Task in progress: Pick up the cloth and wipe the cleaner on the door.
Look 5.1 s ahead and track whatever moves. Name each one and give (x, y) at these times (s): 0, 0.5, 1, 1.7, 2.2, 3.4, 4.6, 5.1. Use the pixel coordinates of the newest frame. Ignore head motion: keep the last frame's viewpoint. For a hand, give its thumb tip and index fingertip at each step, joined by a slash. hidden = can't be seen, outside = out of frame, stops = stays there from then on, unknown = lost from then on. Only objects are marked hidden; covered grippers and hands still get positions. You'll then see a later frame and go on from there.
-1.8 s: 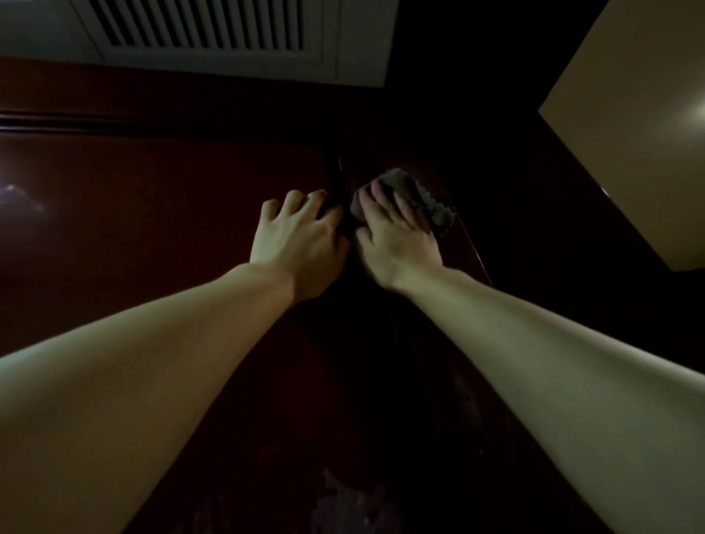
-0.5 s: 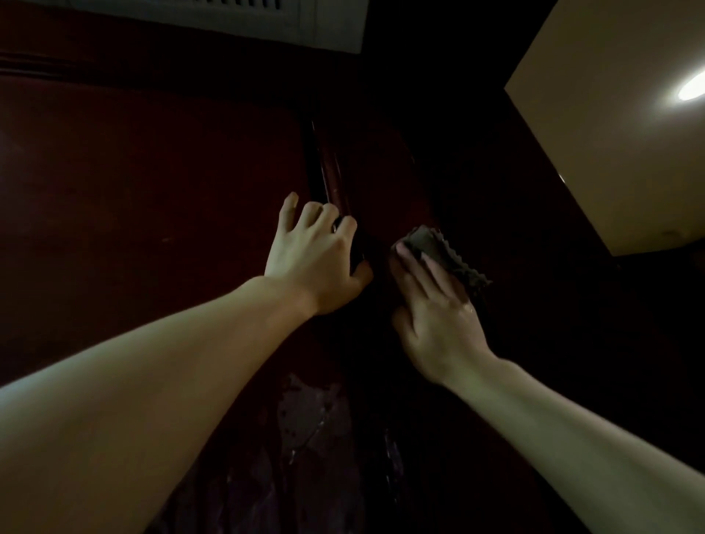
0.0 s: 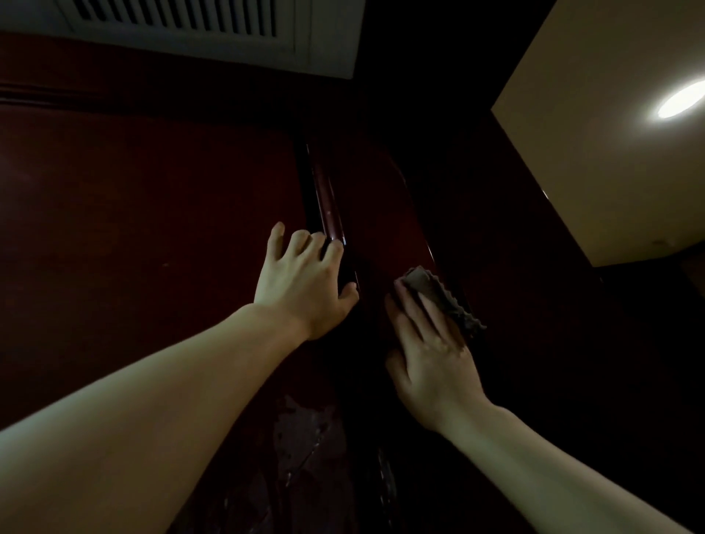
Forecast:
grey cleaning cloth: (436, 299) (398, 216) (415, 361) (374, 389) (295, 390) (503, 414) outside (157, 533)
left hand: (360, 278)/(342, 230) (348, 243)/(341, 201) (323, 285)/(322, 250) (279, 349)/(274, 312) (183, 381)/(190, 338) (387, 421)/(366, 370) (211, 468)/(213, 415) outside/(8, 422)
right hand: (387, 347)/(386, 294) (359, 244)/(362, 205) (399, 431)/(370, 381) (331, 468)/(317, 409) (252, 492)/(236, 420) (446, 485)/(446, 405) outside outside

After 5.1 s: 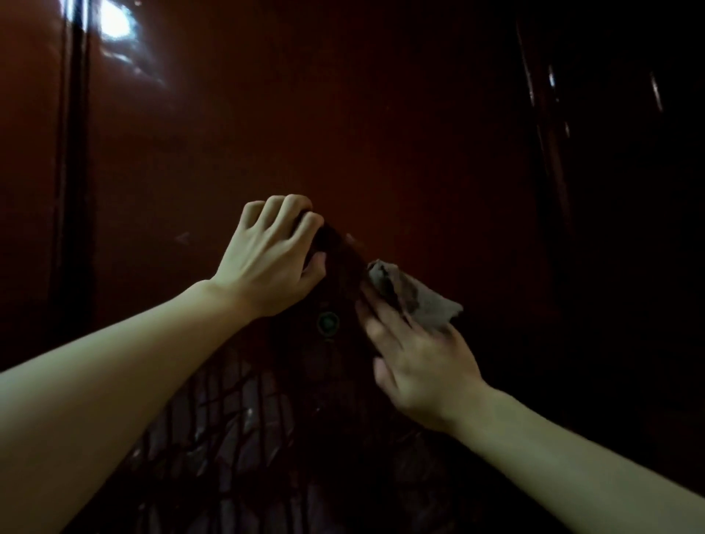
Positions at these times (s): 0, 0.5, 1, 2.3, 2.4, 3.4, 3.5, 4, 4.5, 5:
grey cleaning cloth: (410, 296) (290, 314) (208, 308) outside outside outside outside outside outside (62, 490)
left hand: (319, 252)/(309, 221) (221, 271)/(214, 237) (128, 282)/(124, 246) outside outside outside outside outside outside (3, 450)/(32, 404)
right hand: (374, 357)/(364, 303) (265, 377)/(254, 328) (180, 375)/(174, 323) outside outside outside outside outside outside outside/(28, 509)

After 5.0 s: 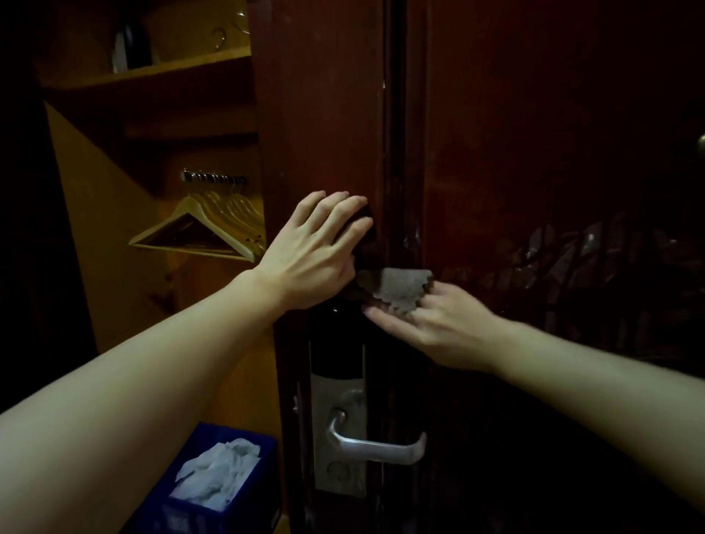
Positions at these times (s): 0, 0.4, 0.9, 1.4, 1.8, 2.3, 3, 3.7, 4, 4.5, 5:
grey cleaning cloth: (397, 288) (422, 338) (495, 307) (613, 297) outside outside outside outside outside outside outside
left hand: (350, 251)/(360, 217) (391, 256)/(402, 207) (449, 261)/(461, 223) (557, 250)/(574, 211) (678, 254)/(704, 211) outside outside outside outside outside outside
right hand: (406, 318)/(371, 298) (441, 364)/(411, 351) (500, 345)/(474, 324) (602, 337)/(568, 305) (692, 340)/(665, 295) outside outside outside outside outside outside

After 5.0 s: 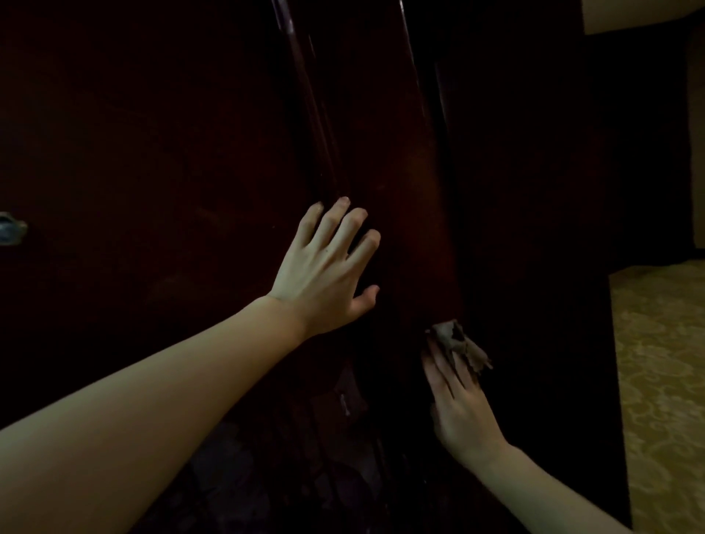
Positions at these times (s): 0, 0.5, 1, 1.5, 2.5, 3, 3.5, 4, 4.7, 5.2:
grey cleaning cloth: (459, 345) (357, 335) (309, 335) (314, 286) (447, 310) (411, 306) (383, 375) (276, 446) (125, 394) outside
left hand: (371, 288)/(361, 233) (253, 313)/(246, 264) (128, 398)/(123, 343) (186, 421)/(179, 358) (374, 416)/(361, 360) (355, 442)/(331, 388) (287, 462)/(264, 411) (175, 524)/(141, 472) outside outside
right hand: (432, 388)/(423, 341) (330, 377)/(309, 352) (303, 393)/(263, 363) (312, 340)/(280, 308) (457, 339)/(425, 329) (415, 343)/(386, 324) (387, 403)/(353, 386) (281, 478)/(242, 467) (122, 473)/(72, 449) outside

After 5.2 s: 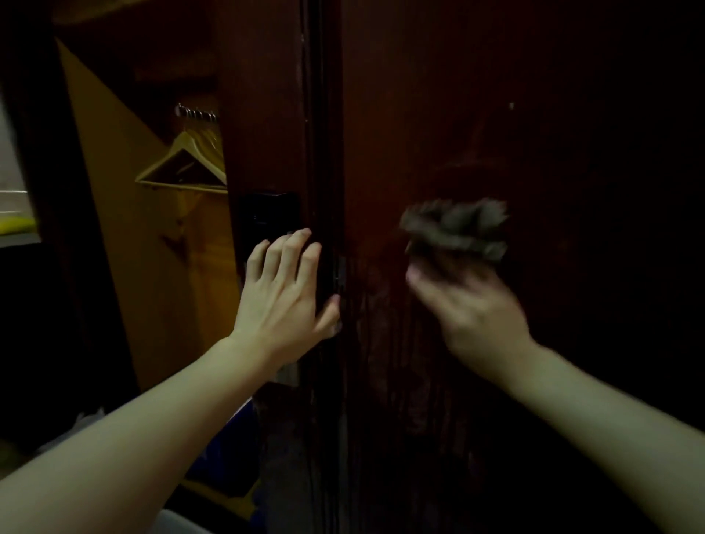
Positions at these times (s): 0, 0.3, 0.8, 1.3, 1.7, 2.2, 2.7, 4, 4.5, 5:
grey cleaning cloth: (455, 229) (373, 234) (349, 249) (341, 213) (372, 327) (343, 358) (316, 349) (240, 258) (240, 322) (275, 340)
left hand: (335, 295)/(308, 251) (302, 294)/(280, 249) (285, 309)/(279, 253) (291, 317)/(283, 260) (279, 337)/(256, 274) (275, 372)/(250, 303) (253, 389)/(232, 324) (230, 401)/(215, 314) (237, 395)/(220, 315) (246, 416)/(237, 332)
right hand: (441, 295)/(416, 272) (377, 269)/(354, 257) (355, 285)/(323, 258) (337, 260)/(319, 227) (372, 380)/(350, 331) (338, 407)/(318, 363) (308, 388)/(291, 360) (232, 306)/(248, 297) (233, 306)/(248, 304) (274, 376)/(263, 345)

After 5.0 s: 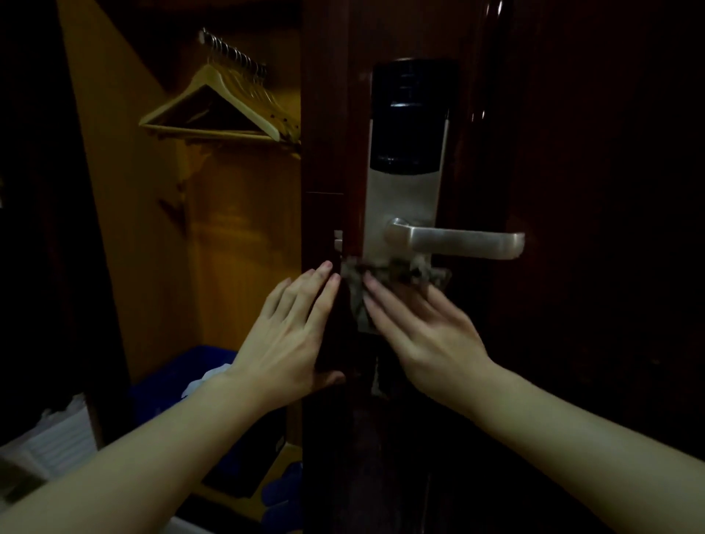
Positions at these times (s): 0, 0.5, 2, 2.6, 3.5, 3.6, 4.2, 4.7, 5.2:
grey cleaning cloth: (391, 281) (384, 355) (377, 480) (375, 527) outside outside outside outside outside
left hand: (341, 383)/(332, 274) (349, 431)/(330, 333) (325, 520)/(331, 457) outside/(330, 514) outside outside outside outside outside
right hand: (392, 326)/(374, 288) (384, 400)/(368, 366) outside/(377, 495) outside outside outside outside outside outside

